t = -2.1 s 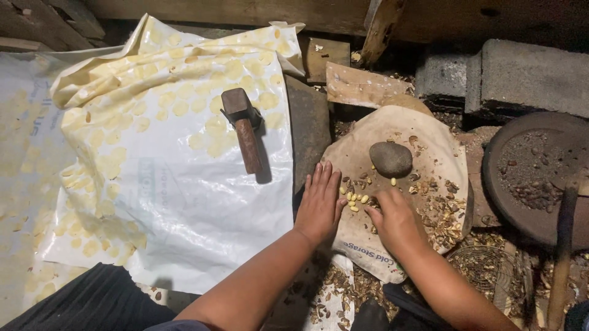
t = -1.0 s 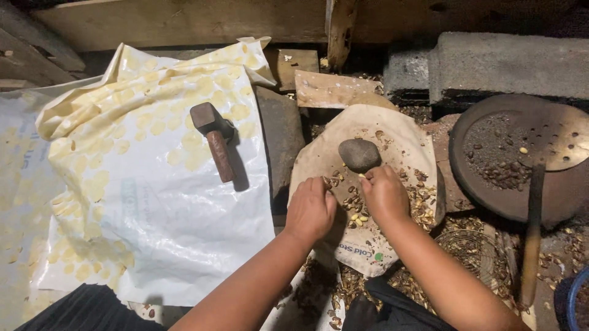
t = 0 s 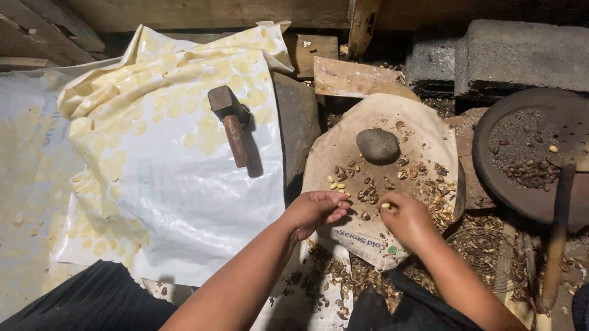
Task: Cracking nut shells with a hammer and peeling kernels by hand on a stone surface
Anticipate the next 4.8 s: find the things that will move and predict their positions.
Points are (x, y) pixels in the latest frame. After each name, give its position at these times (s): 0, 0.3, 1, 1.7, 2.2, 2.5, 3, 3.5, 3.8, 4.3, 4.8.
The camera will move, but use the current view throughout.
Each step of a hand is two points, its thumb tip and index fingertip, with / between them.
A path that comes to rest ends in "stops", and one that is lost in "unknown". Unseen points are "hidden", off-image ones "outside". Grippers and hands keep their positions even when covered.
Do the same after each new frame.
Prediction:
perforated metal skimmer with wooden handle: (564, 193) (564, 193) (564, 193) outside (550, 213) outside (546, 192) stops
handful of pale yellow kernels: (337, 186) (337, 186) (399, 204) (360, 226) (358, 222) (345, 203) (311, 176) (314, 176) (316, 175) (359, 200) (335, 188)
left hand: (337, 200)/(345, 197) (345, 193)/(351, 192) (390, 181)/(410, 188) (362, 205)/(377, 210) (357, 204)/(372, 208) (342, 183)/(354, 188) (321, 177)/(323, 176) (329, 187)/(328, 180) (328, 179)/(326, 178) (377, 209)/(373, 200) (336, 186)/(339, 185)
right hand: (386, 214)/(382, 206) (373, 206)/(368, 199) (442, 180)/(444, 174) (584, 263)/outside (586, 269)/(572, 256) outside (395, 204)/(392, 198) (367, 206)/(367, 203) (375, 206)/(372, 196) (385, 192)/(377, 203) (396, 198)/(395, 199)

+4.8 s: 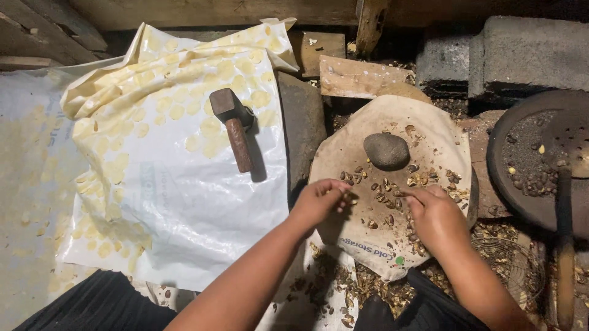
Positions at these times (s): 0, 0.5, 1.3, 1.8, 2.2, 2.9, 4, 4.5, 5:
square-headed hammer with wooden handle: (232, 124) (232, 124) (232, 124) (235, 125) (220, 117) (167, 113) (142, 112) (70, 89) (148, 136)
handful of pale yellow kernels: (344, 197) (318, 203) hidden hidden hidden hidden hidden (138, 168) hidden
left hand: (344, 194)/(348, 192) (317, 185)/(326, 189) (343, 163)/(358, 168) (151, 136)/(158, 131) (173, 135)/(173, 136) (161, 146)/(157, 139) (151, 154)/(151, 149) (167, 143)/(165, 140) (140, 157)/(135, 151)
right hand: (407, 206)/(406, 207) (350, 206)/(346, 199) (417, 188)/(413, 181) (246, 138)/(265, 130) (235, 129)/(250, 125) (184, 126)/(208, 123) (163, 126)/(183, 126) (118, 105)/(118, 94) (165, 147)/(188, 138)

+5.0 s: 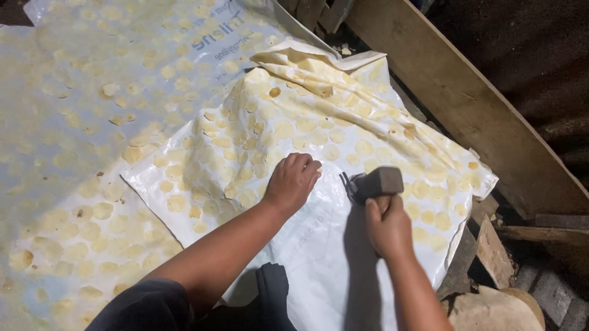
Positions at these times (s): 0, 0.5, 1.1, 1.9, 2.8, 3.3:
square-headed hammer with wooden handle: (381, 197) (389, 183) (370, 168) (359, 184) (402, 153) (351, 161)
left hand: (317, 175)/(318, 166) (330, 173)/(332, 171) (311, 170)/(314, 164) (310, 170)/(311, 160) (308, 149)/(318, 152) (299, 183)/(286, 152)
right hand: (366, 204)/(383, 207) (381, 189)/(393, 195) (357, 177)/(374, 184) (360, 194)/(371, 197) (375, 161)/(382, 163) (336, 175)/(355, 182)

